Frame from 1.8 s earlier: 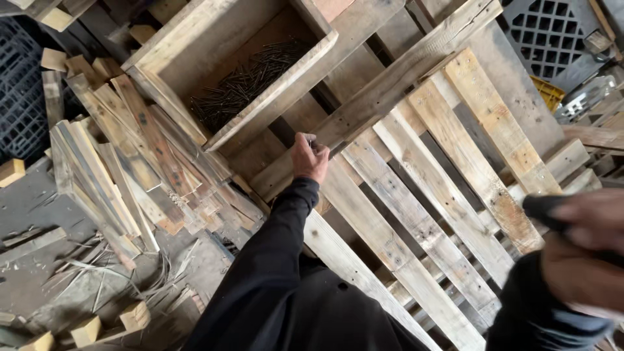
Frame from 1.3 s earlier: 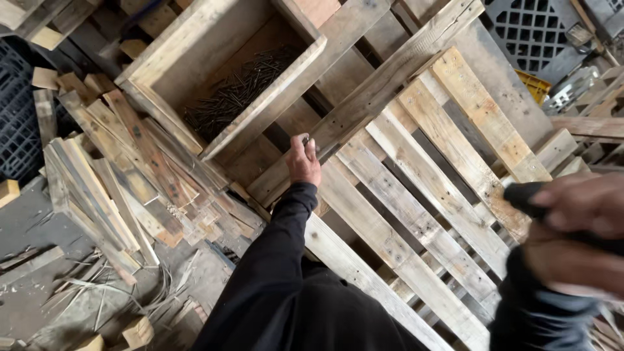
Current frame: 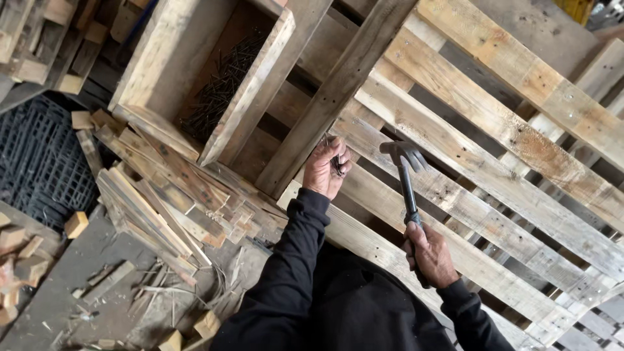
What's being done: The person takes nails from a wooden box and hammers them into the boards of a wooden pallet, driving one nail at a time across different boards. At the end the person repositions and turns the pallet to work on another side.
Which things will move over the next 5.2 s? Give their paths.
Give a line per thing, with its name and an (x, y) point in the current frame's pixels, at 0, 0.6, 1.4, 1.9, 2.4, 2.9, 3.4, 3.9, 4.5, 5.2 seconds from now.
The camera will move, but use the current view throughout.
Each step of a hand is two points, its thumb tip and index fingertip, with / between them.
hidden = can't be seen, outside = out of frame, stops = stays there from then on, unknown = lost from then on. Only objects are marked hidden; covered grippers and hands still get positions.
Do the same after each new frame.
claw hammer with black handle: (409, 195) (408, 184) (409, 163) (390, 161) (387, 154) (377, 155) (379, 155) (389, 198) (381, 212) (365, 195)
handful of nails: (336, 162) (322, 133) (321, 125) (285, 127) (291, 115) (283, 116) (285, 114) (292, 157) (293, 163) (304, 149)
left hand: (334, 141)/(334, 146) (329, 132)/(332, 129) (342, 127)/(342, 115) (295, 106)/(296, 107) (290, 99)/(289, 105) (283, 103)/(278, 107) (272, 107)/(281, 104) (291, 147)/(300, 149) (301, 154)/(309, 150) (325, 148)/(324, 142)
right hand: (413, 225)/(409, 239) (408, 213)/(406, 222) (398, 202)/(397, 202) (395, 190)/(394, 193) (397, 175)/(400, 196) (380, 168)/(391, 185) (393, 189)/(404, 196) (400, 230)/(401, 239) (387, 243)/(389, 253) (367, 228)/(373, 235)

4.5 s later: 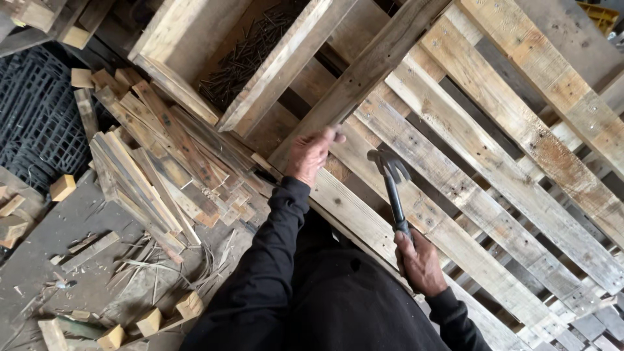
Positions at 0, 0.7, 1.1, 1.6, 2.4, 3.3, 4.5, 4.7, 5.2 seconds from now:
claw hammer with black handle: (395, 203) (386, 182) (424, 172) (432, 179) (502, 215) (580, 243) (394, 201) stops
handful of nails: (318, 142) (328, 131) (295, 124) (306, 142) (310, 141) (298, 139) (314, 177) stops
left hand: (328, 134)/(334, 131) (349, 132)/(348, 126) (322, 127)/(320, 119) (327, 147)/(326, 142) (326, 140)/(321, 136) (307, 129)/(303, 133) (305, 155)/(314, 152) (312, 159)/(317, 159) (302, 160)/(309, 167)
right hand: (399, 234)/(398, 245) (386, 215)/(387, 224) (407, 223)/(401, 220) (426, 214)/(408, 229) (427, 236)/(419, 210) (502, 231)/(473, 195) (403, 234)/(400, 244) (397, 231)/(395, 238) (395, 232)/(392, 243)

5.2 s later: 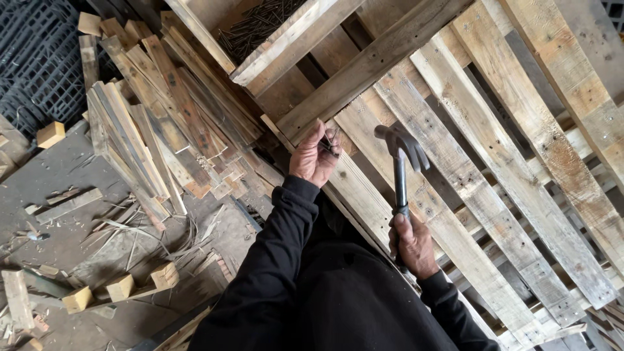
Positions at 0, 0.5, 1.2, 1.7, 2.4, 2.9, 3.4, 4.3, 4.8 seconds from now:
claw hammer with black handle: (401, 183) (395, 185) (393, 188) (393, 182) (572, 220) (582, 230) (594, 227) (411, 187) (394, 189)
handful of nails: (327, 145) (332, 134) (330, 122) (332, 117) (306, 99) (299, 96) (295, 96) (277, 156) (297, 149)
left hand: (317, 124)/(322, 134) (323, 110)/(329, 125) (342, 139)/(336, 136) (349, 114)/(349, 112) (313, 88)/(309, 74) (302, 71)/(307, 70) (299, 73)/(305, 70) (272, 133)/(284, 136) (309, 140)/(307, 135)
right hand: (398, 214)/(392, 227) (394, 209)/(389, 224) (394, 209)/(387, 219) (392, 210)/(391, 220) (445, 209)/(427, 197) (474, 199)/(456, 186) (502, 204)/(467, 189) (400, 219)/(398, 218) (386, 221)/(388, 218)

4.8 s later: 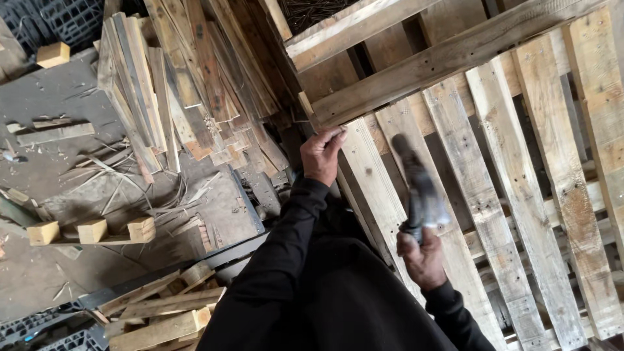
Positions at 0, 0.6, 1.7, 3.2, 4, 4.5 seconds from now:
claw hammer with black handle: (417, 203) (392, 174) (594, 192) (385, 177) (438, 173) (429, 190)
handful of nails: (330, 140) (325, 132) (322, 169) (318, 161) (338, 46) outside
left hand: (344, 135)/(343, 129) (344, 130)/(344, 121) (327, 155)/(325, 154) (327, 149)/(326, 149) outside outside
right hand: (404, 232)/(402, 229) (396, 212)/(398, 215) (509, 215)/(496, 207) (398, 199)/(401, 203) (425, 204)/(442, 218) (417, 216)/(430, 226)

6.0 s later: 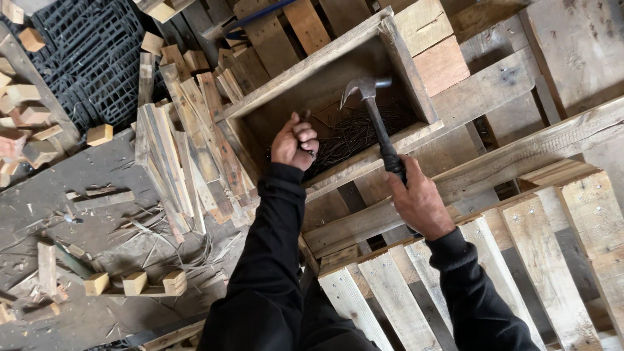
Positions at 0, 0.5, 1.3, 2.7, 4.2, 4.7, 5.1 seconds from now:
claw hammer with black handle: (381, 132) (378, 132) (412, 221) outside outside outside outside
handful of nails: (304, 144) (321, 159) (360, 192) outside (589, 337) (594, 342) outside
left hand: (293, 104)/(307, 108) (310, 106)/(311, 122) (358, 175)/(367, 175) outside (610, 341)/(599, 336) outside/(614, 350) outside
right hand: (389, 172)/(395, 162) (387, 175)/(398, 162) (400, 263)/(404, 248) outside outside outside outside

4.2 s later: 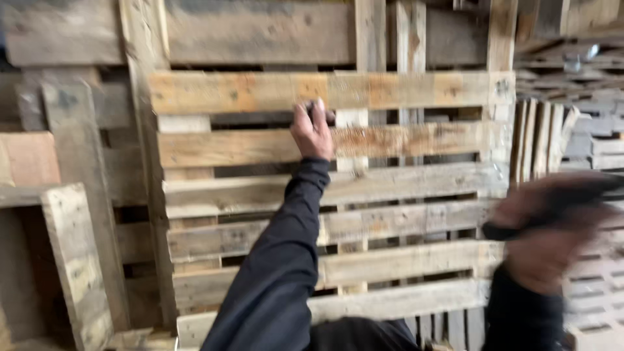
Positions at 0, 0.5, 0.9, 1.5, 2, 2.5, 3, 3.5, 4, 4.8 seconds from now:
claw hammer with black handle: (570, 200) (446, 175) (396, 190) (408, 192) (527, 251) (449, 203) (406, 197) (377, 194) (400, 225) (403, 225)
handful of nails: (315, 110) (317, 109) (323, 149) (331, 140) (300, 110) (300, 115) (301, 116) (304, 142) (323, 183) (325, 173)
left hand: (318, 96)/(318, 100) (332, 100)/(330, 96) (327, 136)/(338, 134) (351, 142)/(349, 134) (305, 96)/(312, 108) (303, 106)/(304, 103) (306, 99)/(307, 92) (293, 121)/(300, 114) (317, 164)/(320, 164) (341, 171)/(342, 167)
right hand: (525, 196)/(492, 206) (422, 217)/(412, 220) (395, 221)/(387, 230) (397, 230)/(387, 232) (445, 251)/(427, 236) (436, 226)/(418, 227) (411, 209)/(403, 215) (389, 209)/(384, 220) (400, 251)/(393, 260) (399, 252)/(393, 259)

